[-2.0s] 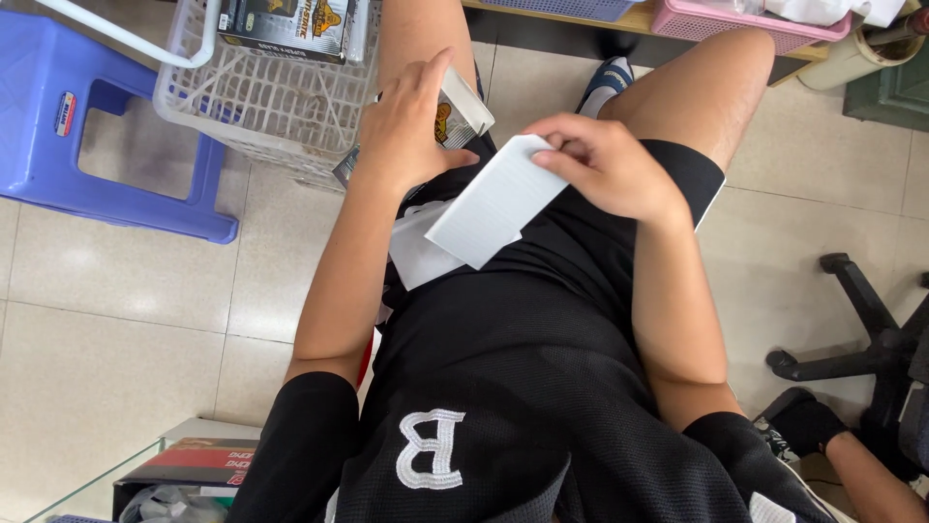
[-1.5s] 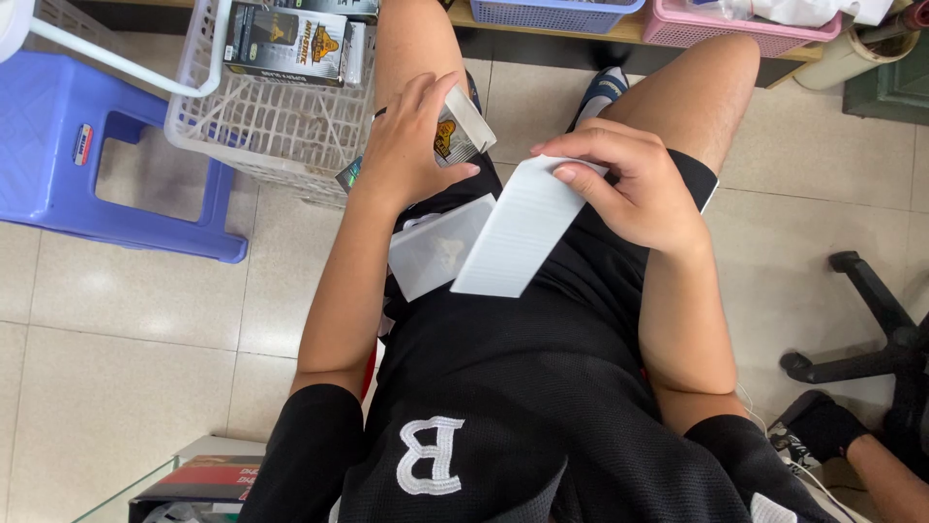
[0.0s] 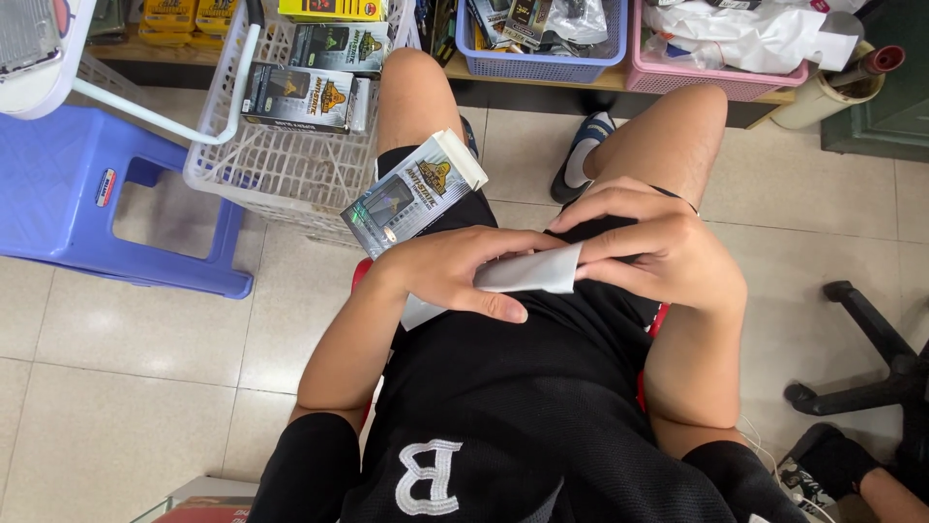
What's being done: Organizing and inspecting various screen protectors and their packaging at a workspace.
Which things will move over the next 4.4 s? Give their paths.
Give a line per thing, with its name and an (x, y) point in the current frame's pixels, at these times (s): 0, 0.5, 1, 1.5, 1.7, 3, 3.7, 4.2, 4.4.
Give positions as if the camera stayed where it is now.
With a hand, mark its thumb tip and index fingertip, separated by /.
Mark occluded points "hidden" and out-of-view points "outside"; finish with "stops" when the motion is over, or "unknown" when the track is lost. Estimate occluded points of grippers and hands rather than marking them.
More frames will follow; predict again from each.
white translucent sleeve: (523, 273) (469, 175) (532, 226) (547, 205) (538, 214) (455, 289) (486, 272) (507, 298) (507, 302)
black Super Glass screen protector: hidden (671, 176) (596, 216) (619, 171) (618, 186) (478, 144) (542, 144) (584, 194) (597, 200)
left hand: (521, 320)/(563, 246) (482, 225)/(510, 198) (509, 264)/(576, 241) (563, 258)/(541, 152) (555, 262)/(552, 168) (405, 181)/(521, 155) (458, 169)/(536, 188) (515, 208)/(588, 234) (528, 216)/(591, 252)
right hand: (575, 274)/(575, 257) (766, 189)/(758, 172) (639, 197)/(628, 181) (587, 231)/(604, 106) (626, 224)/(607, 120) (520, 364)/(478, 260) (535, 316)/(487, 219) (636, 244)/(596, 130) (696, 196)/(664, 76)

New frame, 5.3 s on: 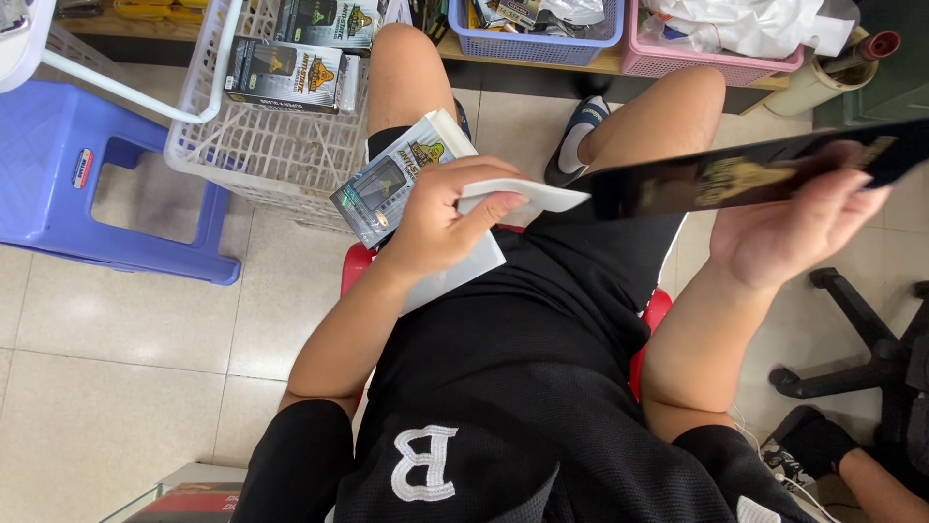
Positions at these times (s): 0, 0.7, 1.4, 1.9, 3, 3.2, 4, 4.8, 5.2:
silver screen protector box: (392, 177) (392, 177) (392, 177) (392, 177) (392, 177) (392, 177) (458, 145) (464, 149) (454, 145)
white translucent sleeve: (525, 196) (537, 234) (541, 217) (529, 212) (512, 204) (526, 204) (578, 121) (528, 127) hidden
black Super Glass screen protector: (748, 173) (684, 231) (639, 188) (573, 194) hidden hidden hidden hidden hidden
left hand: (521, 201)/(533, 191) (518, 230)/(522, 214) (537, 223)/(531, 203) (531, 216)/(524, 197) (527, 211)/(527, 189) (525, 208)/(526, 186) (474, 178)/(458, 79) (503, 177)/(482, 80) (474, 174)/(462, 72)
right hand: (833, 188)/(837, 162) (757, 252)/(769, 210) (672, 198)/(748, 149) (607, 201)/(613, 159) (549, 230)/(557, 204) (544, 215)/(555, 180) (644, 139)/(667, 122) (573, 154)/(614, 92) (509, 193)/(519, 155)

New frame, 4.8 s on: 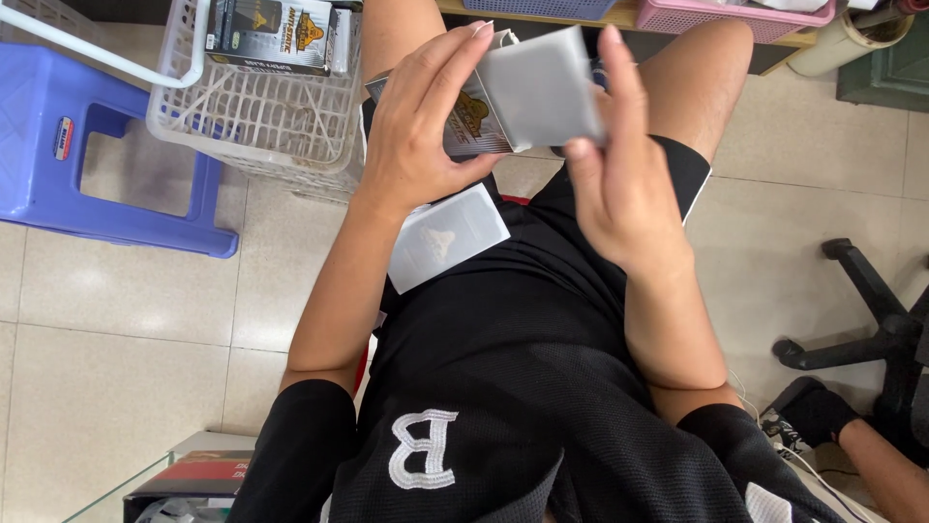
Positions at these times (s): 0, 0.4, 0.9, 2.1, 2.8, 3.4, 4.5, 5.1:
silver screen protector box: (462, 116) (451, 112) (427, 121) (449, 128) (449, 129) (451, 129) (410, 135) (410, 135)
white translucent sleeve: (444, 238) (444, 238) (443, 239) (454, 233) (457, 232) (452, 234) (503, 177) (570, 203)
left hand: (506, 146)/(482, 34) (476, 142)/(460, 26) (454, 167)/(426, 59) (480, 144)/(451, 69) (481, 142)/(452, 68) (482, 144)/(456, 71) (514, 215)/(537, 131) (518, 270)/(569, 229)
right hand: (584, 121)/(634, 48) (512, 164)/(524, 121) (478, 227)/(493, 198) (491, 202)/(506, 183) (493, 203)/(510, 198) (487, 203)/(500, 193) (539, 167)/(560, 151) (598, 204)/(590, 194)

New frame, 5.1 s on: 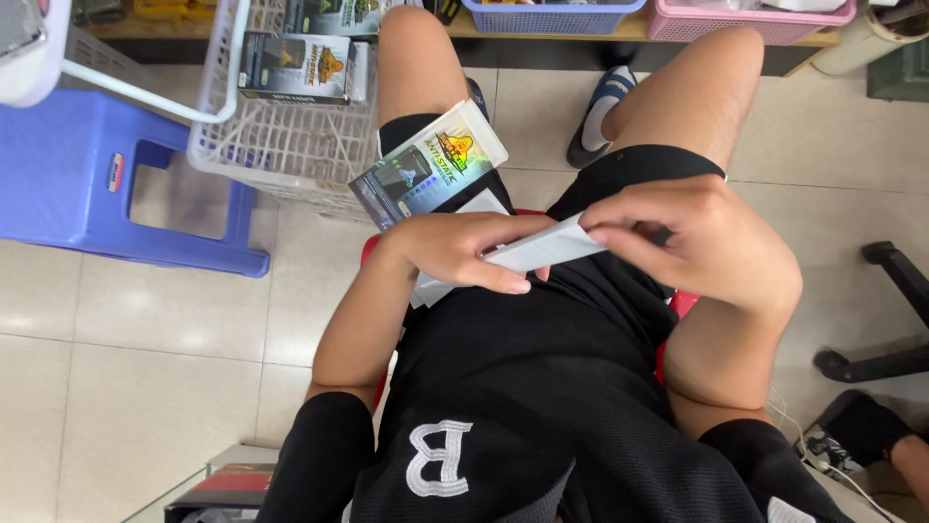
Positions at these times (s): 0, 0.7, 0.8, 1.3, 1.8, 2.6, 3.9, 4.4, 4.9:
white translucent sleeve: (540, 247) (493, 205) (500, 178) (536, 245) (410, 145) (444, 140) (533, 212) (514, 179) (534, 187)
black Super Glass screen protector: hidden (696, 212) (724, 258) (582, 240) (470, 168) (514, 190) (592, 209) (720, 171) (742, 174)
left hand: (520, 293)/(571, 251) (500, 251)/(544, 210) (514, 219)/(552, 189) (541, 255)/(612, 226) (398, 140)/(506, 128) (434, 169)/(518, 162) (538, 230)/(578, 203) (519, 180)/(517, 168) (526, 185)/(524, 169)
right hand: (595, 227)/(587, 218) outside/(900, 172) (876, 206)/(840, 194) (625, 171)/(621, 168) (484, 369)/(444, 304) (509, 361)/(466, 280) (589, 204)/(605, 157) (795, 161)/(871, 132) (827, 187)/outside

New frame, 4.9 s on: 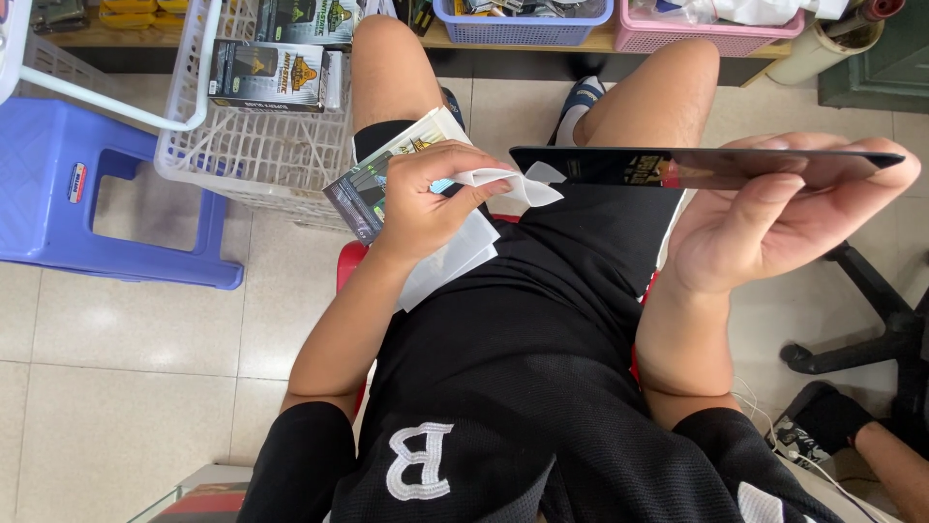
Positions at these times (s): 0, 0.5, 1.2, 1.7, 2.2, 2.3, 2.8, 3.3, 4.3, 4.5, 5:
silver screen protector box: (372, 180) (372, 180) (372, 180) (372, 180) (372, 180) (372, 180) (372, 180) (372, 180) (433, 151) (439, 141) (426, 132)
white translucent sleeve: (511, 185) (510, 175) (508, 182) (500, 201) (489, 195) (485, 221) (480, 239) (472, 235) (528, 106) (520, 96) (534, 124)
black Super Glass screen protector: (704, 167) (673, 155) (615, 154) (557, 162) (560, 144) (552, 160) (532, 179) (505, 204) hidden hidden hidden
left hand: (503, 184)/(501, 168) (501, 180)/(499, 167) (501, 178)/(496, 161) (503, 176)/(504, 161) (491, 210)/(500, 174) (482, 238)/(507, 203) (492, 263)/(534, 250) (489, 256)/(510, 251) (444, 201)/(436, 106) (447, 184)/(433, 82) (459, 159)/(429, 77)
right hand: (780, 176)/(870, 138) (751, 153)/(812, 140) (656, 149)/(732, 135) (590, 154)/(634, 122) (594, 137)/(640, 102) (585, 149)/(627, 116) (557, 180)/(578, 142) (516, 226)/(501, 195) (595, 108)/(612, 84) (586, 110)/(597, 80) (606, 131)/(618, 106)

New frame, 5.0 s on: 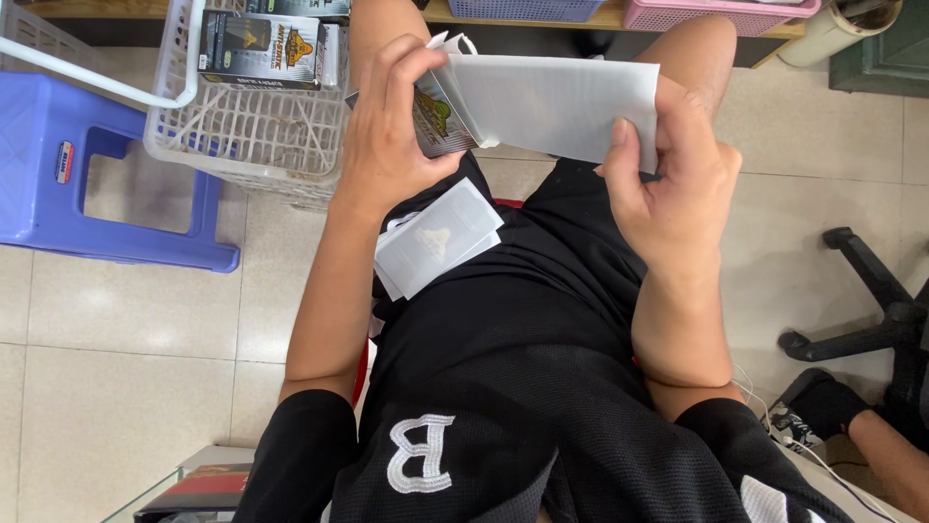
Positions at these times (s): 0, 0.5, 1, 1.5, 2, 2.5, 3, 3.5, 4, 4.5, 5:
silver screen protector box: (436, 113) (437, 114) (454, 128) (451, 112) (421, 130) (434, 138) (410, 155) stops
white translucent sleeve: (438, 237) (438, 237) (438, 237) (438, 237) (446, 227) (504, 200) (506, 217) (512, 214) (502, 215) (525, 224) (494, 175)
black Super Glass screen protector: hidden hidden hidden hidden hidden hidden hidden hidden (539, 175) (559, 201) (711, 126)
left hand: (466, 143)/(438, 54) (470, 146)/(436, 67) (481, 156)/(466, 74) (470, 161)/(450, 49) (442, 177)/(410, 79) (463, 181)/(434, 88) (513, 249)/(566, 197) (522, 248)/(542, 229) (511, 249)/(543, 211) (523, 279)/(566, 211) (509, 207)/(556, 170)
right hand: (625, 116)/(640, 90) (634, 113)/(645, 90) (615, 122)/(622, 85) (500, 198)/(508, 156) (481, 202)/(496, 201) (544, 147)/(544, 142) (576, 156)/(599, 147) (567, 159)/(584, 147) (557, 185)/(572, 177) (569, 207)/(578, 187) (861, 119)/(866, 112)

